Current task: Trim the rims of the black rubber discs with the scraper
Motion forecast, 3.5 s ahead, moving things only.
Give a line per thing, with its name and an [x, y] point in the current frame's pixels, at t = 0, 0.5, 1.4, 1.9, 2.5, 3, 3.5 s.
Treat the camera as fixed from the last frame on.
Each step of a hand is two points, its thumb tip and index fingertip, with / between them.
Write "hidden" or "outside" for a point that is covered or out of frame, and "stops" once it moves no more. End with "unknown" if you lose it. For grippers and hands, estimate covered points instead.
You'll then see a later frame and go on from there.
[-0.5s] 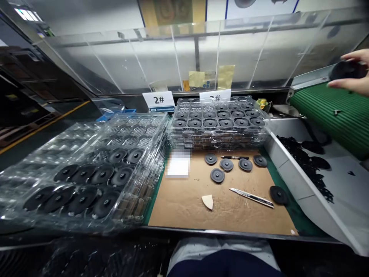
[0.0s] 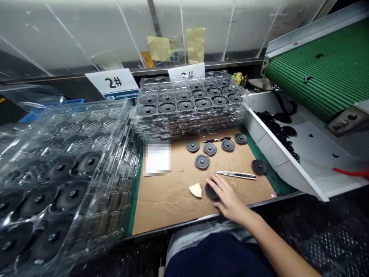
black rubber disc: [213, 190] [210, 198] [175, 205] [187, 206] [193, 240] [193, 251] hidden
cream wedge-shaped scraper: [196, 190] [196, 190] [192, 202] [183, 216] [182, 263] [201, 237] hidden
right hand: [216, 202]/[207, 181] [211, 208]/[210, 184] [195, 204]/[190, 200] [190, 211]/[182, 210] [199, 271]/[182, 269] [207, 258]/[193, 253] [191, 233]/[179, 238]

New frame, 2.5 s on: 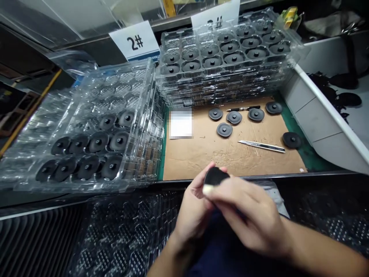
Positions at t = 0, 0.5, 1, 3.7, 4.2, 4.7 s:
black rubber disc: [216, 180] [218, 185] hidden [205, 194] [201, 189] [197, 185]
cream wedge-shaped scraper: [209, 190] [226, 177] hidden [195, 184] [215, 181] [225, 179]
right hand: [223, 198]/[209, 192] [231, 192]/[219, 186] [217, 172]/[205, 174] [220, 183]/[204, 179] [202, 189]/[191, 188] [224, 169]/[221, 171]

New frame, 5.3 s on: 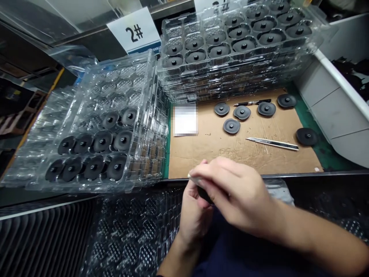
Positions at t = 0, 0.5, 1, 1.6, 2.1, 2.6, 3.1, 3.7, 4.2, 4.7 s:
black rubber disc: [206, 191] [205, 184] [203, 188] [205, 181] [206, 178] [208, 174] [203, 178] [222, 175] [231, 190] [241, 213]
cream wedge-shaped scraper: [192, 176] [216, 173] [234, 168] [205, 174] [239, 171] [197, 183] [223, 163] [221, 161] stops
left hand: [206, 195]/[201, 164] [191, 195]/[197, 167] [186, 199]/[198, 170] [196, 194]/[199, 167] [201, 189]/[201, 164] [204, 185]/[201, 157] [186, 185]/[198, 161] [234, 196]/[202, 160] [247, 216]/[209, 156] [259, 253]/[223, 166]
right hand: [210, 196]/[195, 191] [228, 178]/[214, 172] [238, 167]/[231, 161] [221, 181]/[207, 177] [238, 171]/[230, 164] [215, 192]/[198, 186] [225, 161]/[221, 159] [241, 163]/[235, 158] [242, 195]/[233, 186] [253, 225]/[254, 217]

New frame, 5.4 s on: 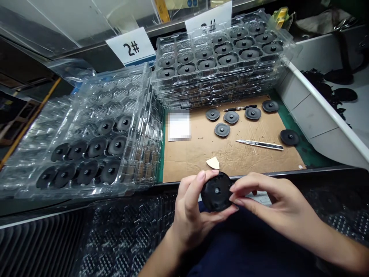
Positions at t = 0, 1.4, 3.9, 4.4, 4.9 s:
black rubber disc: [217, 191] [223, 182] hidden hidden hidden
black rubber disc: hidden hidden [317, 60] [274, 114] [215, 184]
left hand: [229, 210]/[201, 178] [233, 197]/[200, 158] unknown
right hand: [238, 201]/[232, 193] [265, 193]/[253, 180] [313, 62]/[316, 60] [288, 106]/[271, 116] [224, 178]/[214, 187]

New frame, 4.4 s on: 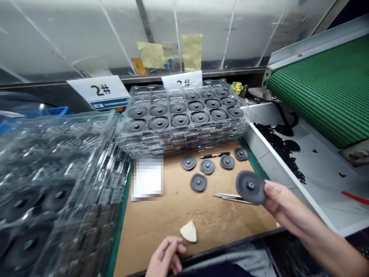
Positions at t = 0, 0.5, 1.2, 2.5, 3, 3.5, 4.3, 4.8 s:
black rubber disc: [251, 187] outside outside outside outside outside outside outside
cream wedge-shaped scraper: [189, 232] [189, 232] [191, 253] outside outside outside outside outside
right hand: [262, 185]/[248, 186] outside [188, 266]/[184, 252] outside outside outside outside outside

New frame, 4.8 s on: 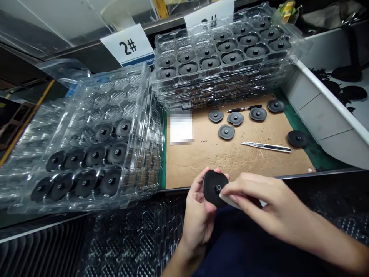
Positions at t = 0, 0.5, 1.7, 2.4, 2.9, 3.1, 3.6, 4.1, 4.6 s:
black rubber disc: [217, 188] [223, 205] [214, 197] [214, 183] [207, 189] [215, 196] [206, 202] [200, 186] [211, 198]
cream wedge-shaped scraper: [228, 199] [210, 187] [199, 195] [220, 171] [213, 198] [210, 181] [213, 170] stops
left hand: [214, 209]/[207, 170] [221, 195]/[223, 177] [209, 189]/[219, 179] [200, 188]/[211, 168] [204, 205]/[205, 167] [208, 197]/[214, 173] [185, 204]/[208, 179] [203, 197]/[185, 169] [224, 213]/[192, 172]
right hand: [234, 199]/[221, 199] [225, 194]/[211, 193] [216, 193]/[204, 191] [228, 175]/[218, 167] [224, 202]/[210, 198] [225, 194]/[214, 190] [227, 168]/[220, 163] [228, 186]/[221, 187] [224, 201]/[214, 189]

